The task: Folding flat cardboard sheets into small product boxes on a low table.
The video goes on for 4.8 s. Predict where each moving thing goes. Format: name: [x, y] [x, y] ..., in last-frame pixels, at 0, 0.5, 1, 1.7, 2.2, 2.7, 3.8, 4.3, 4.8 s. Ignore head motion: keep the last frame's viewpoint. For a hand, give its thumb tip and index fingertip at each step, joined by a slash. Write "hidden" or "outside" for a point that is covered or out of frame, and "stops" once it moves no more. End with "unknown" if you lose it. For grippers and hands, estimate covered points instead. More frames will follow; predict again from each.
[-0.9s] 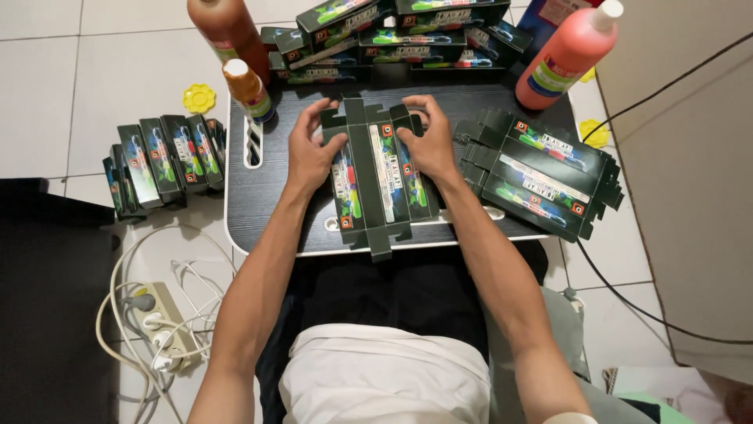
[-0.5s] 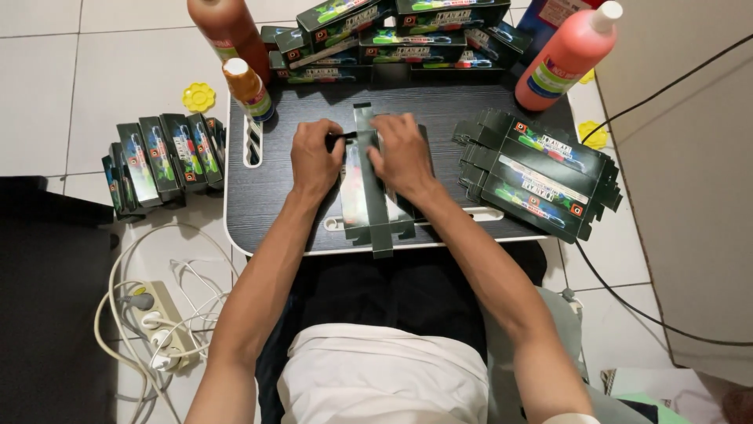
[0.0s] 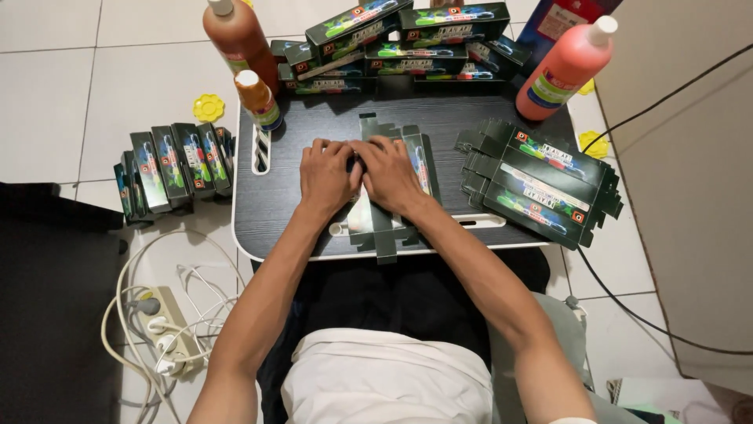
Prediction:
left hand: [358, 162]/[353, 157] [359, 164]/[352, 153] [359, 159]/[347, 158] [362, 158]/[347, 158] [361, 145]/[356, 148] [361, 129]/[354, 131] [363, 155]/[365, 151] stops
right hand: [368, 171]/[349, 145] [368, 172]/[349, 144] [369, 168]/[361, 141] [373, 167]/[364, 144] [375, 170]/[374, 144] [373, 173]/[383, 143] [378, 168]/[365, 152] [374, 164]/[377, 146] [377, 159]/[375, 147]

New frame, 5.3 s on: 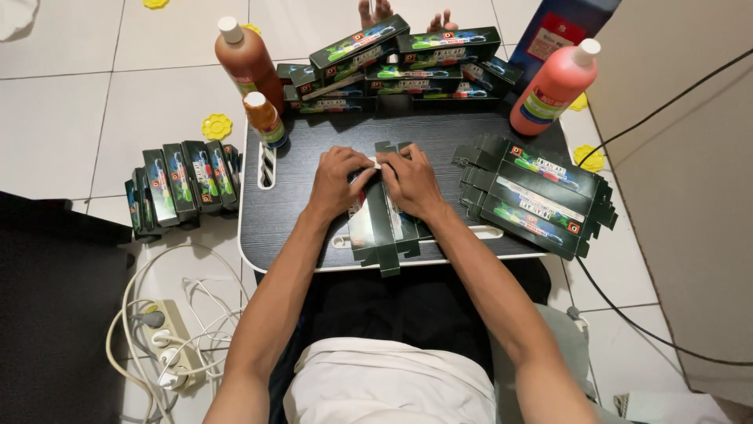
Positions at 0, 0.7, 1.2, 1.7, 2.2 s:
left hand: [370, 171]/[372, 167] [367, 155]/[366, 150] [373, 167]/[373, 162] [371, 169]/[359, 180] [382, 167]/[374, 138]
right hand: [383, 165]/[377, 162] [373, 178]/[375, 150] [380, 173]/[372, 155] [394, 171]/[403, 155] [395, 169]/[401, 158]

